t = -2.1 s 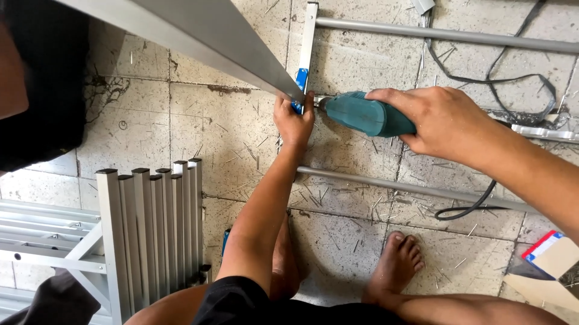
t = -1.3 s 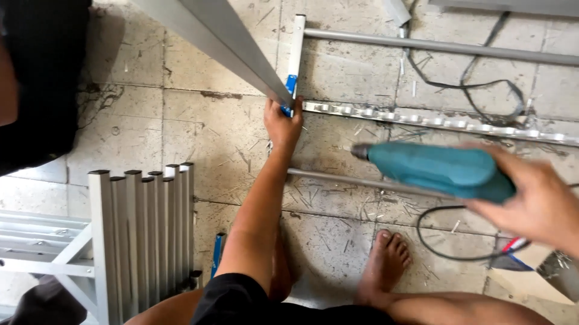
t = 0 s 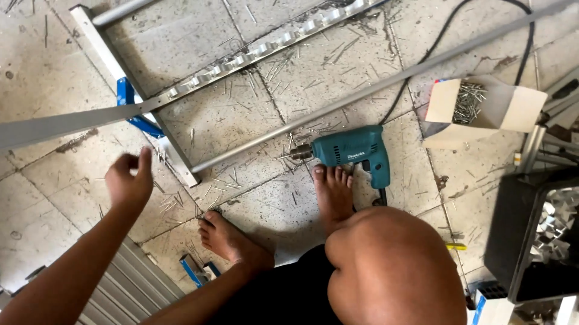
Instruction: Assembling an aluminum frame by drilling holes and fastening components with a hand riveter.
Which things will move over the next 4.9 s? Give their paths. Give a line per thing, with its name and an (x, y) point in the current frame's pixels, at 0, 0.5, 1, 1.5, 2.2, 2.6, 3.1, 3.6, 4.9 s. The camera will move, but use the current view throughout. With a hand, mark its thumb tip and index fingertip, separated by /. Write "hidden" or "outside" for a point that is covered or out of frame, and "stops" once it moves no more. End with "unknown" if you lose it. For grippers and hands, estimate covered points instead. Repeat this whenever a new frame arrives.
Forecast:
yellow-handled hand riveter: (455, 246) (434, 241) (438, 249) (414, 147) (164, 201) (204, 196) (199, 199) (194, 199) (167, 142)
small silver rivet: hidden hidden hidden hidden hidden hidden (198, 172) (194, 168) (120, 111)
left hand: (151, 151)/(140, 161) (232, 191)/(238, 172) (237, 183)/(244, 166) (323, 193)/(322, 133) (217, 196)/(215, 190) (257, 188)/(243, 180) (247, 189)/(232, 176) (240, 188)/(225, 174) (120, 126)/(80, 127)
right hand: (407, 211)/(418, 199) (394, 236)/(435, 246) (429, 256)/(429, 234) (391, 174)/(398, 160) (449, 100)/(453, 96) (446, 95)/(446, 90) (203, 154)/(193, 158) (191, 150)/(184, 153) (182, 174)/(188, 162)

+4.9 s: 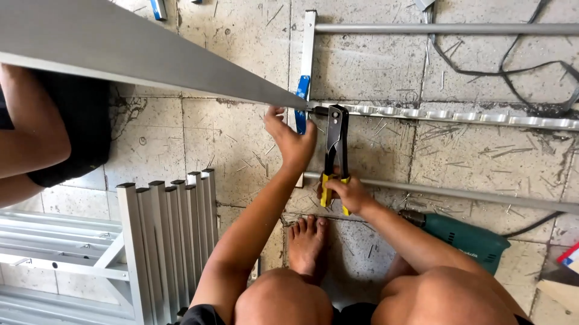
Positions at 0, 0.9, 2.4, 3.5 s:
yellow-handled hand riveter: (337, 153) (337, 150) (328, 150) (335, 133)
left hand: (309, 122)/(286, 109) (312, 115)/(302, 103) (326, 104)/(289, 100) (328, 94)/(292, 92)
right hand: (322, 183)/(326, 175) (323, 180)/(329, 173) (336, 174)/(337, 174) (333, 160)/(334, 161)

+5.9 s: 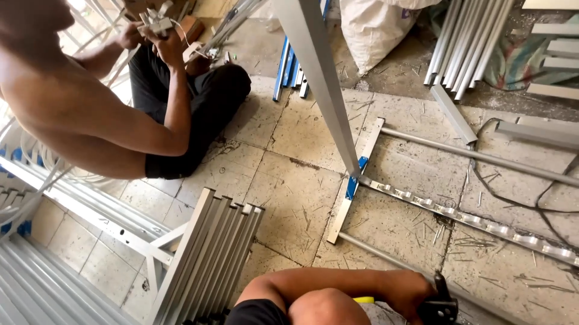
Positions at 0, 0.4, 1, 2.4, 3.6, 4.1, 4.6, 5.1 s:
yellow-handled hand riveter: (434, 309) (436, 318) outside outside (420, 249) (418, 243) (426, 244) (429, 245)
small silver rivet: hidden hidden hidden (470, 306) (397, 201) hidden hidden hidden
left hand: outside/(425, 312) outside/(437, 323) outside outside (439, 219)/(426, 231) (419, 201)/(421, 223) (419, 203)/(428, 228) (424, 203)/(429, 230)

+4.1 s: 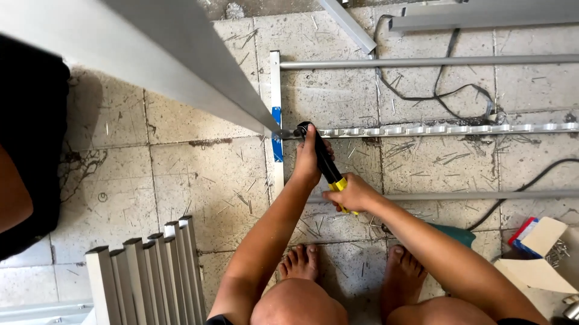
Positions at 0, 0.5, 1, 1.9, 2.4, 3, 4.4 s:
yellow-handled hand riveter: (325, 164) (332, 163) (334, 163) (331, 164) (338, 162) (328, 161) outside
left hand: (311, 124)/(321, 144) (313, 124)/(328, 145) (317, 124)/(330, 147) (313, 124)/(328, 142) (321, 125)/(332, 144) (319, 121)/(332, 143) outside/(544, 311)
right hand: (327, 198)/(335, 197) (329, 189)/(340, 187) (343, 183)/(346, 178) (324, 195)/(334, 197) (349, 192)/(352, 189) (322, 186)/(331, 191) outside

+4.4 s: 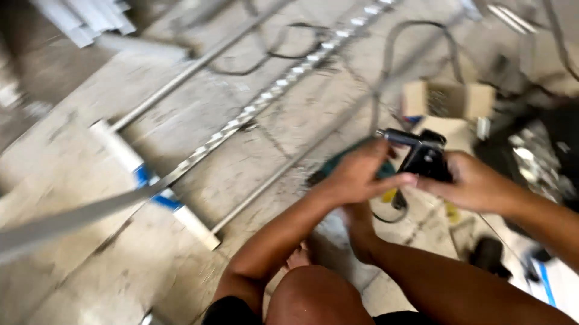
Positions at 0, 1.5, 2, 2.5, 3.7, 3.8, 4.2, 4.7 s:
teal electric drill: (348, 164) (348, 164) (348, 164) (348, 164) (376, 160) (407, 161) (473, 231) (452, 235)
yellow-handled hand riveter: (427, 167) (516, 270) stops
short aluminum bracket piece: hidden outside outside (575, 119) (327, 216) (330, 212) (340, 214) (343, 207)
right hand: (421, 186)/(426, 190) outside outside (577, 129)/outside (395, 184)/(386, 159) (430, 188)/(417, 150) (522, 271)/(492, 216) (497, 271)/(470, 219)

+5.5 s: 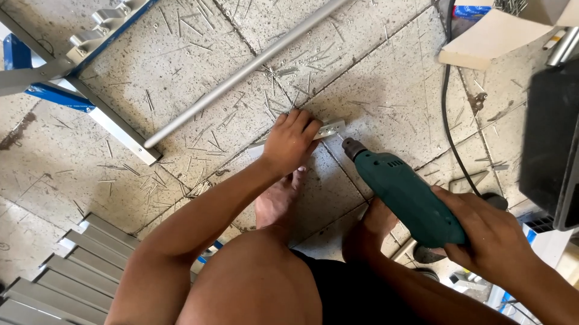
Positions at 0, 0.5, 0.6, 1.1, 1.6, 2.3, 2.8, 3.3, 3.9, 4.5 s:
teal electric drill: (407, 197) (392, 192) (393, 189) (396, 178) (425, 198) (437, 193) (426, 191) (424, 191) (419, 190) (413, 189)
short aluminum bracket piece: (303, 135) (299, 138) (297, 140) (298, 137) (308, 137) (310, 137) stops
right hand: (443, 242)/(438, 187) (436, 250)/(410, 172) (433, 246)/(409, 170) (455, 228)/(414, 154) (467, 247)/(450, 180) (471, 240)/(470, 181) (463, 239)/(457, 179) (461, 237)/(453, 178) (465, 238)/(446, 180) (465, 238)/(431, 171)

